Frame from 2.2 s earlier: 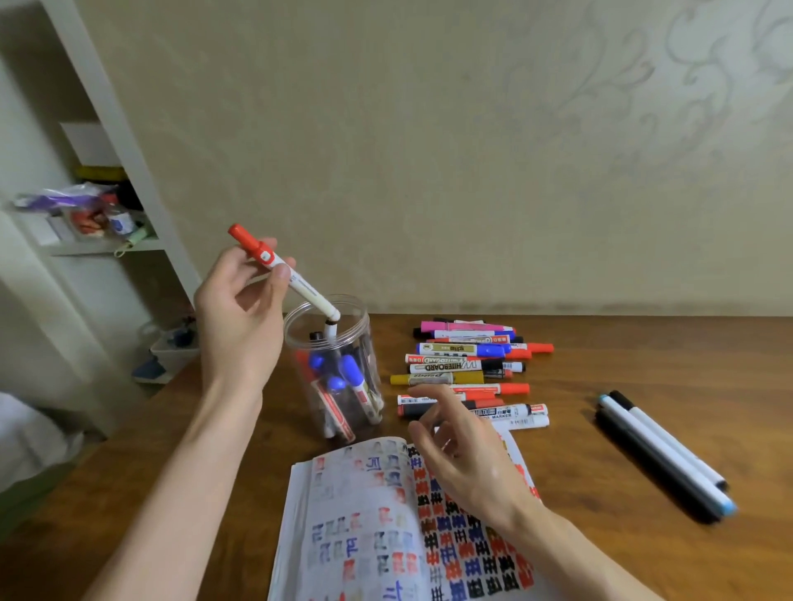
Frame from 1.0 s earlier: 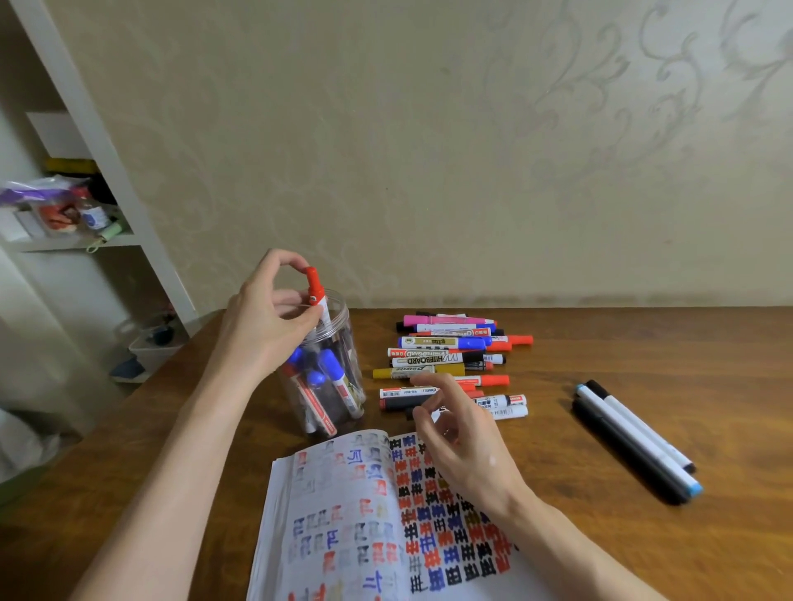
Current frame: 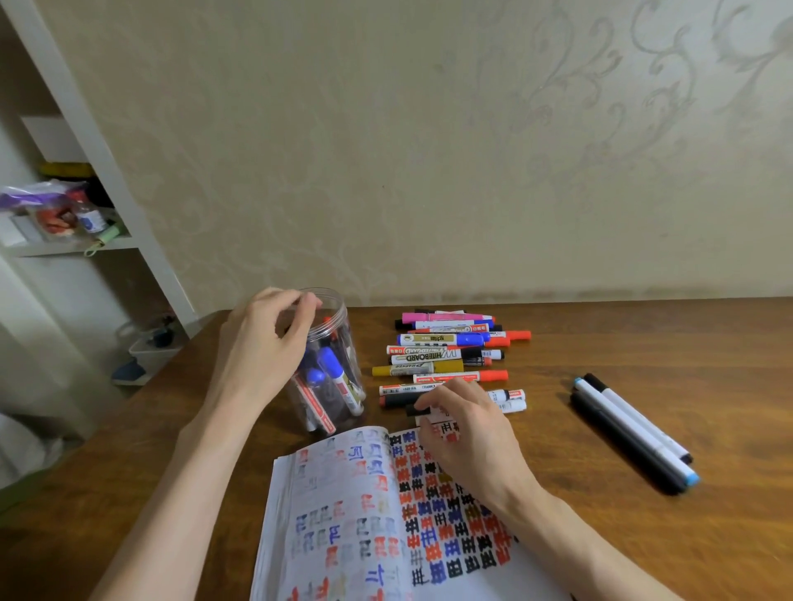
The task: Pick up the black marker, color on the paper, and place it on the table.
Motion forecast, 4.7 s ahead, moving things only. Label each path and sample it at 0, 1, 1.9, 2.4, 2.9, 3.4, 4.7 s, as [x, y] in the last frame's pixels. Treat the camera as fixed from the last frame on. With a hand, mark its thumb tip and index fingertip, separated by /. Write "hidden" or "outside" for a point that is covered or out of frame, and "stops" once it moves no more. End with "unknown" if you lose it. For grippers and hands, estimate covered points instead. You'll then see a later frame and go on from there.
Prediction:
white marker with black cap: [491, 398] [467, 413] [575, 496] [588, 491] [574, 498] [575, 498] [581, 493]
left hand: [306, 295]/[315, 303] [436, 434]/[432, 413] [462, 481]/[458, 476] [458, 485]/[451, 468] [460, 490]/[453, 471] [459, 487]/[452, 467] [454, 489]/[452, 461]
right hand: [422, 419]/[418, 404] [497, 407]/[495, 399] [528, 496]/[534, 528] [540, 512]/[542, 523] [527, 524]/[533, 535] [528, 524]/[534, 537] [532, 515]/[538, 529]

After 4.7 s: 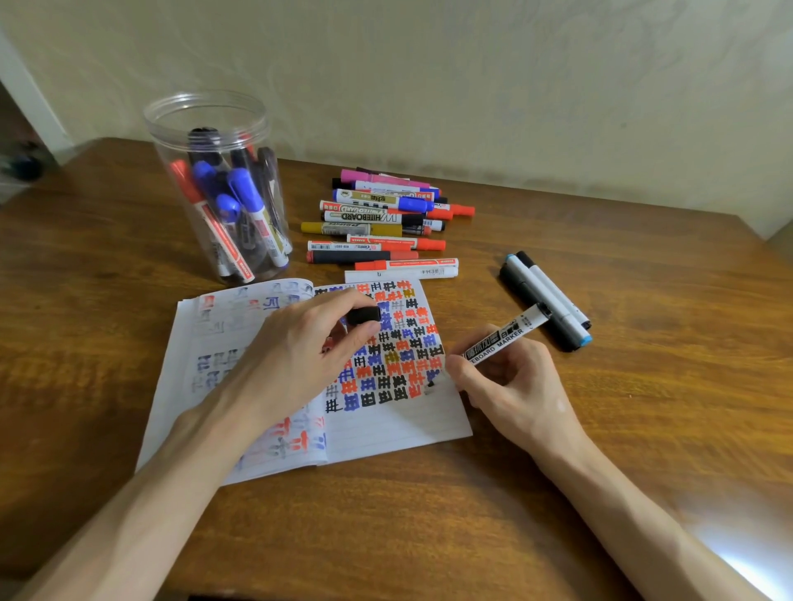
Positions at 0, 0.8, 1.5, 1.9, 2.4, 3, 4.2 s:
white marker with black cap: [496, 341] [495, 339] [467, 330] [449, 335] [442, 341] [494, 297] [515, 295]
left hand: [377, 329]/[378, 309] [380, 334]/[388, 302] [395, 359]/[406, 329] [393, 351]/[404, 325] [385, 348]/[398, 326] [359, 307]/[361, 274] [353, 267]/[352, 253]
right hand: [448, 358]/[452, 369] [448, 363]/[454, 374] [448, 337]/[446, 329] [456, 327]/[439, 326] [450, 350]/[444, 341] [499, 310]/[511, 302] [505, 295]/[517, 273]

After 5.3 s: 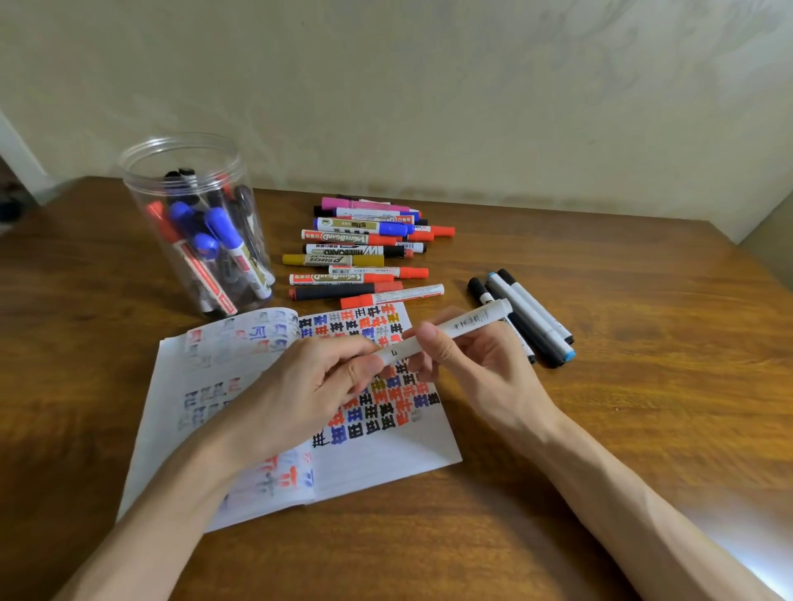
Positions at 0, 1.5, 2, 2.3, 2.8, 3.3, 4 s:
slim all-white marker: [436, 335] [458, 346] [491, 357] [480, 363] stops
left hand: [385, 358]/[373, 390] [352, 345]/[359, 337] [356, 354]/[362, 340] stops
right hand: [423, 328]/[414, 354] [439, 343]/[435, 350] [442, 367]/[444, 381] [429, 381]/[437, 396] stops

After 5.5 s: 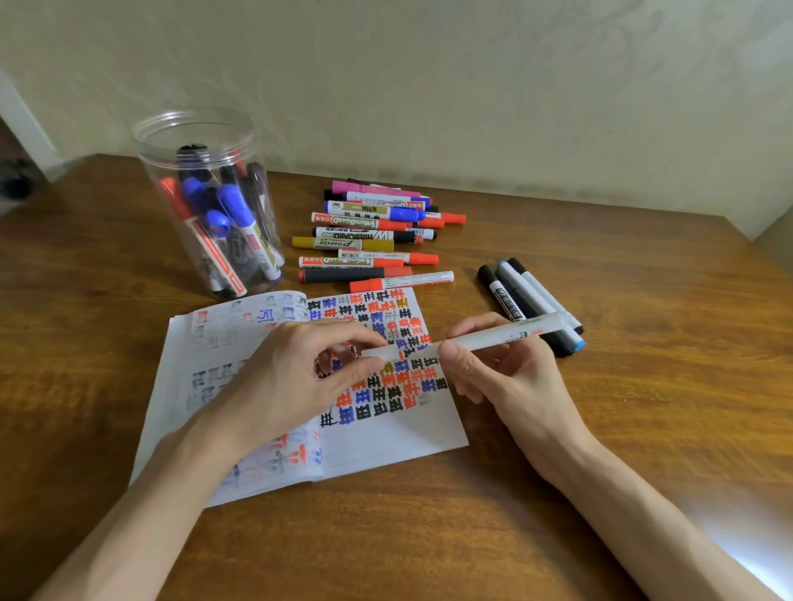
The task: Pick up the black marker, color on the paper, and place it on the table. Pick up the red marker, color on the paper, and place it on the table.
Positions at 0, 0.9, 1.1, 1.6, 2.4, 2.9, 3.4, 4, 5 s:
slim all-white marker: [468, 341] [445, 349] [442, 344] [427, 349] [475, 290] [497, 301] [512, 296] [542, 295] [545, 306]
red-capped marker with red-striped label: [401, 281] [401, 281] [401, 281] [401, 281] [401, 281] [401, 281] [416, 283] [425, 267] [444, 307]
left hand: [382, 370]/[393, 341] [381, 364]/[390, 347] [377, 352]/[384, 336] [366, 349]/[378, 336] [371, 330]/[378, 287] [364, 294]/[361, 262] [358, 283]/[353, 273] [365, 271]/[368, 260] [378, 323]/[382, 308]
right hand: [447, 348]/[448, 344] [445, 345]/[429, 335] [454, 349]/[451, 344] [439, 359]/[430, 340] [474, 295]/[485, 303] [495, 312]/[510, 295] [506, 300]/[529, 273] [538, 298]/[561, 271] [448, 302]/[431, 307]

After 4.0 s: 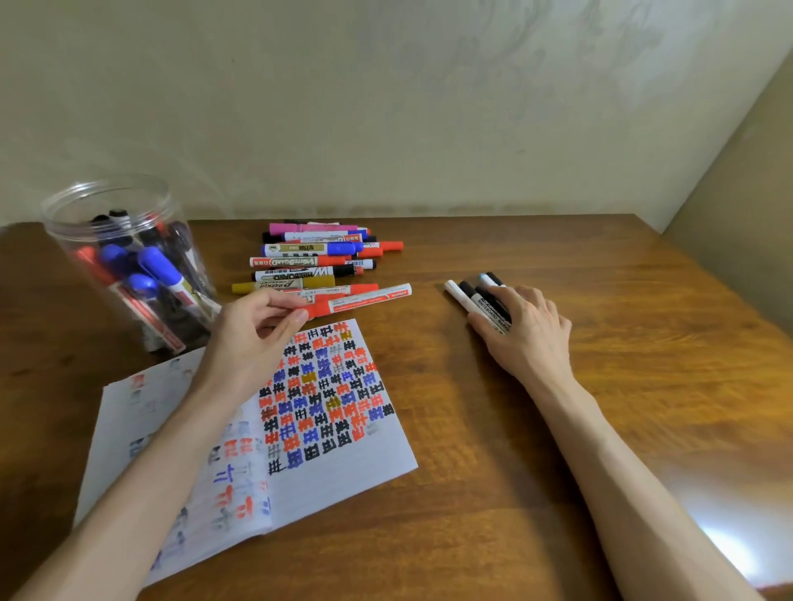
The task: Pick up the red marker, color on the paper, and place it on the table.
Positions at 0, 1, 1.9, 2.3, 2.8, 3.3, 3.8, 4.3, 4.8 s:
slim all-white marker: [473, 310] [451, 330] stops
red-capped marker with red-striped label: [357, 300] [371, 338] [374, 353] [361, 348] [375, 356] [430, 334] [421, 365] [407, 374] [406, 376]
left hand: [302, 310]/[303, 299] [315, 361]/[317, 346] [325, 374]/[318, 405] [338, 377]/[343, 390] [325, 380]/[322, 408] [277, 347]/[287, 387] [314, 389]/[321, 375] stops
right hand: [473, 312]/[492, 283] [376, 333]/[365, 338] [366, 362]/[353, 360] [364, 346]/[344, 356] [362, 353]/[354, 373] [413, 324]/[400, 336] [391, 373]/[393, 390] [379, 385]/[385, 404] [377, 389]/[383, 409]

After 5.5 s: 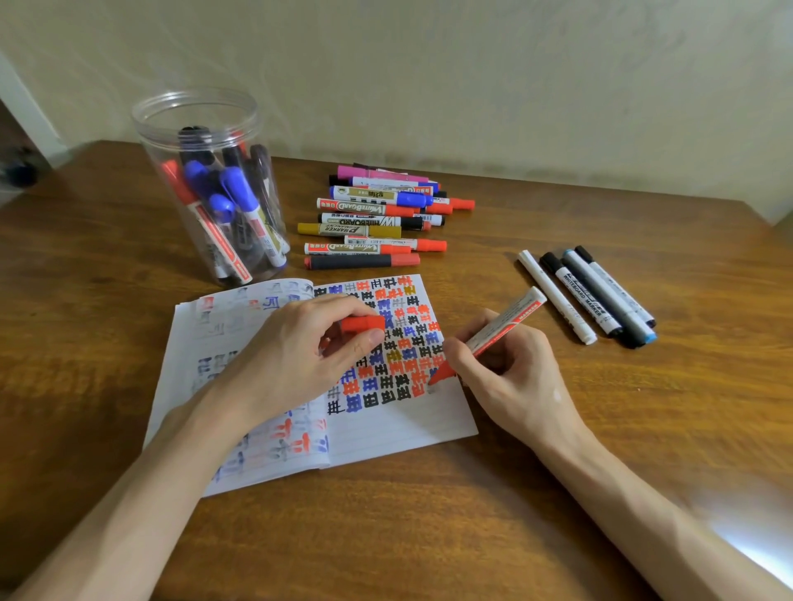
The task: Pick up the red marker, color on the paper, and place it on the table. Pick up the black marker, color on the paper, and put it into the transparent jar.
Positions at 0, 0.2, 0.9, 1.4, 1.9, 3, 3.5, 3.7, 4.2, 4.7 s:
red-capped marker with red-striped label: [487, 336] [486, 337] [493, 332] [501, 311] [463, 321] [437, 334] [462, 317] [523, 289] [552, 291] [548, 294]
left hand: [383, 336]/[384, 322] [383, 338]/[386, 321] [384, 340]/[387, 321] [383, 354]/[398, 323] [390, 354]/[391, 328] [381, 339]/[396, 313] [388, 326]/[389, 270] [378, 317]/[381, 277] [362, 291]/[373, 259] [360, 275]/[363, 245]
right hand: [449, 340]/[454, 364] [444, 345]/[452, 367] [455, 337]/[463, 360] [467, 314]/[471, 316] [461, 319]/[454, 323] [443, 342]/[439, 327] [459, 323]/[464, 311] [516, 284]/[524, 284] [541, 294]/[548, 275] [531, 289]/[536, 277]

